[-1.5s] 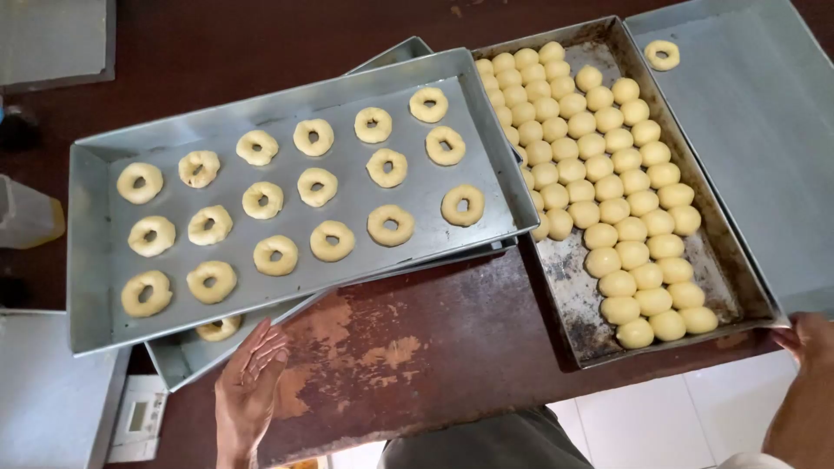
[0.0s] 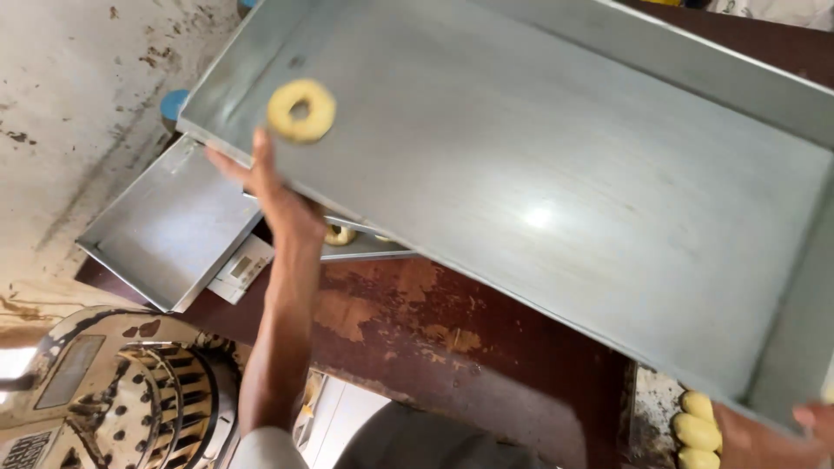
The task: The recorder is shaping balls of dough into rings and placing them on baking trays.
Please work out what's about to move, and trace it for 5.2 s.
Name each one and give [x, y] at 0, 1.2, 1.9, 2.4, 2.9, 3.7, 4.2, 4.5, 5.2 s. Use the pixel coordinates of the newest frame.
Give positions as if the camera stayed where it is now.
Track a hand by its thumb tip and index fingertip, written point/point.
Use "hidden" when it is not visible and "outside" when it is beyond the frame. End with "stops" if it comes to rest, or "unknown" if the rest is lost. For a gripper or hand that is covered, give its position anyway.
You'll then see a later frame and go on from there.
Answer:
large grey metal baking tray: [521, 182] [378, 143] stops
yellow dough piece: [647, 266] [647, 266] [648, 299] [533, 348] [514, 329] [505, 323] [499, 329] [493, 328] [497, 335]
left hand: [270, 149]/[209, 150] [277, 285]/[222, 291] [406, 309]/[377, 276] [512, 383]/[515, 316] [498, 359]/[495, 302] [477, 330]/[468, 289] [475, 353]/[473, 342] [470, 338]/[480, 320] [479, 345]/[487, 325]
right hand: outside/[825, 254] [683, 204]/[672, 190] [651, 303]/[665, 295] [531, 361]/[564, 323] [498, 344]/[529, 310] [499, 344]/[523, 302] [482, 344]/[496, 293] [490, 342]/[488, 303] [493, 340]/[494, 305]

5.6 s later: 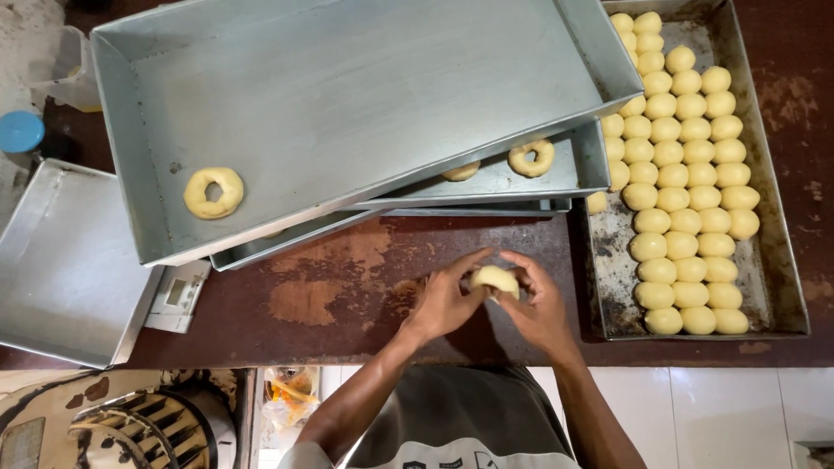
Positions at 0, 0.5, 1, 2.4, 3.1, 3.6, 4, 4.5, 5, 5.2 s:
yellow dough piece: [494, 280] [499, 281] [487, 282] [476, 268] [371, 160] [296, 159] stops
yellow dough piece: [663, 320] [663, 320] [663, 320] [663, 320] [663, 320] [663, 320] [663, 320] [664, 309] [668, 339] [555, 335]
left hand: [486, 294]/[496, 258] [492, 296]/[498, 266] [478, 292]/[491, 263] [462, 273]/[469, 254] [408, 264]/[396, 228] [394, 266]/[389, 246] [399, 271]/[401, 255] [446, 279]/[446, 255] [494, 303]/[497, 288] [528, 307]/[536, 320]
right hand: [498, 292]/[503, 254] [504, 284]/[506, 249] [497, 292]/[500, 247] [486, 275]/[487, 248] [375, 178]/[349, 145] [289, 153]/[288, 146] [372, 215]/[357, 181] [655, 303]/[672, 312] [677, 341]/[671, 327] [567, 351]/[566, 336]

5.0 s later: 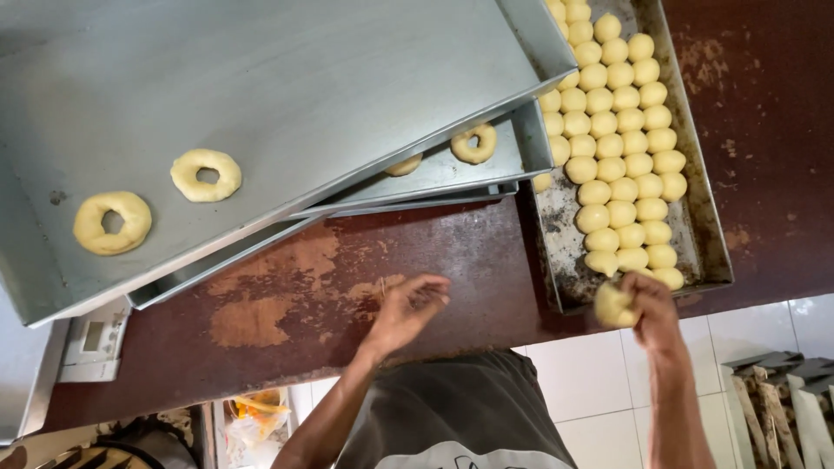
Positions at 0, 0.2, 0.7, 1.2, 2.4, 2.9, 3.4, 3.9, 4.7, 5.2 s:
yellow dough piece: [615, 305] [514, 323] [483, 277] [467, 282] [458, 274] [460, 270] [444, 267] [434, 263] [438, 267] [436, 274]
left hand: [452, 302]/[452, 286] [485, 303]/[495, 313] [473, 285]/[447, 236] [472, 296]/[466, 269] [450, 288]/[461, 262] [439, 294]/[443, 243] [436, 280]/[431, 220] [435, 279]/[435, 266] [427, 273]/[432, 254] [427, 292]/[425, 247]
right hand: [624, 308]/[617, 296] [527, 339]/[525, 325] [484, 295]/[498, 268] [456, 295]/[470, 265] [468, 292]/[470, 233] [448, 288]/[445, 237] [448, 278]/[444, 236] [442, 267]/[434, 251] [438, 273]/[436, 242] [434, 288]/[423, 241]

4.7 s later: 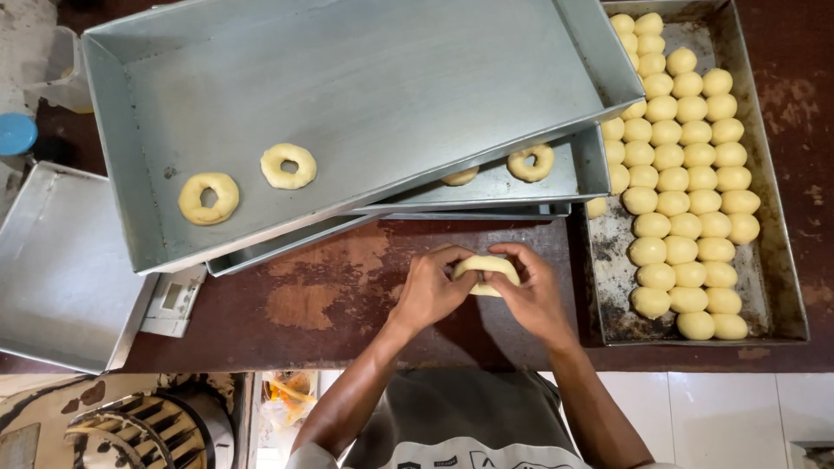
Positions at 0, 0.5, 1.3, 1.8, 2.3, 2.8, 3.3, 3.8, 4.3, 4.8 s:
yellow dough piece: [486, 272] [484, 279] [473, 268] [405, 119] [367, 144] stops
yellow dough piece: [650, 302] [650, 302] [650, 302] [650, 302] [650, 302] [650, 302] [654, 290] [506, 277] [481, 273] [483, 268]
left hand: [475, 275]/[482, 258] [472, 295]/[476, 252] [462, 273]/[464, 259] [407, 279]/[397, 245] [404, 290]/[396, 256] [422, 287]/[407, 247] [462, 296]/[463, 262] [495, 305]/[484, 254] [485, 292]/[474, 257] [475, 278]/[471, 234]
right hand: [486, 278]/[487, 247] [480, 292]/[476, 245] [476, 277]/[478, 254] [408, 125]/[402, 110] [373, 146]/[376, 130] [652, 281]/[661, 273] [649, 289]/[666, 284] [496, 294]/[503, 256] [478, 285]/[484, 256] [488, 279]/[509, 236]

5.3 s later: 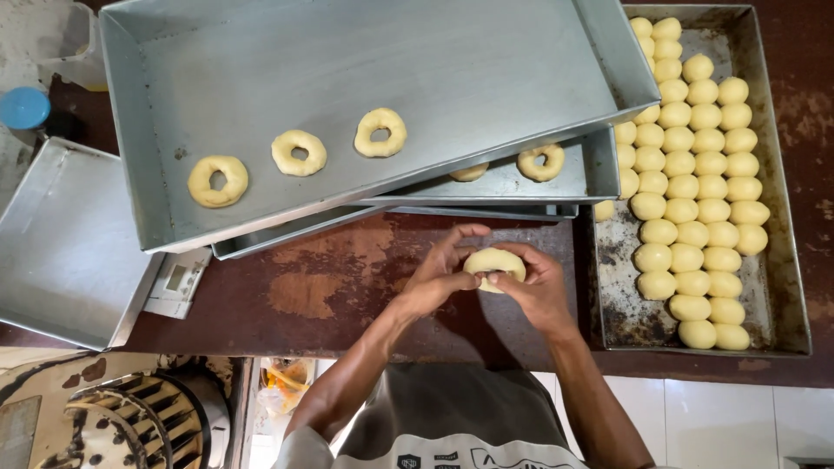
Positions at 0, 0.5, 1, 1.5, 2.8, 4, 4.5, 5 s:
yellow dough piece: [494, 267] [496, 282] [505, 273] [495, 267] [483, 265] [499, 238] [494, 207] [460, 108]
left hand: [478, 283]/[490, 225] [489, 303]/[485, 291] [496, 305]/[489, 283] [481, 284]/[482, 239] [477, 273]/[475, 268] [484, 249]/[479, 206] [483, 265]/[469, 213] [474, 279]/[472, 236]
right hand: [486, 281]/[493, 250] [500, 295]/[492, 283] [509, 282]/[499, 238] [497, 279]/[486, 242] [487, 268]/[481, 236] [494, 258]/[494, 203] [488, 219]/[488, 208] [462, 104]/[464, 102]

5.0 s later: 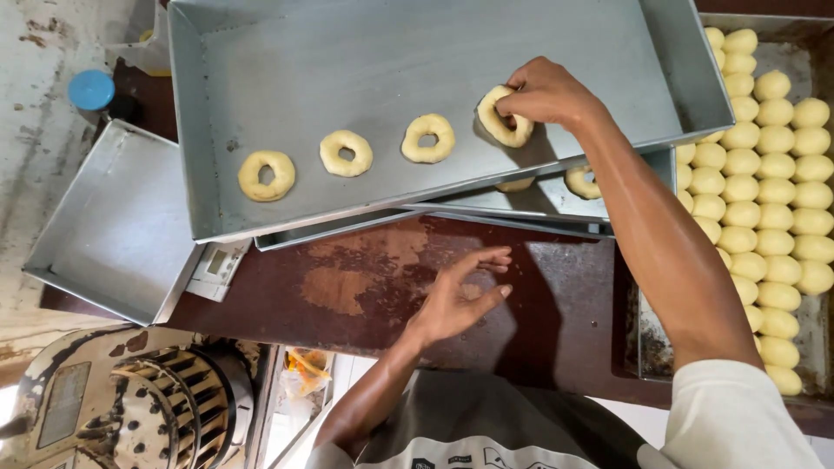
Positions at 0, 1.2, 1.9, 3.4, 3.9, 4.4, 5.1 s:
yellow dough piece: hidden hidden [707, 305] [523, 288] [529, 287] [533, 282] [509, 264]
left hand: [505, 293]/[507, 250] [503, 296]/[507, 256] [501, 305]/[505, 271] [504, 293]/[515, 239] [515, 306]/[522, 285] [524, 298]/[537, 255] [510, 265]/[518, 237]
right hand: [507, 113]/[509, 110] [553, 112]/[556, 91] [715, 299]/[733, 300] [527, 311]/[541, 249] [531, 304]/[544, 245] [530, 289]/[542, 284] [530, 277]/[526, 250]

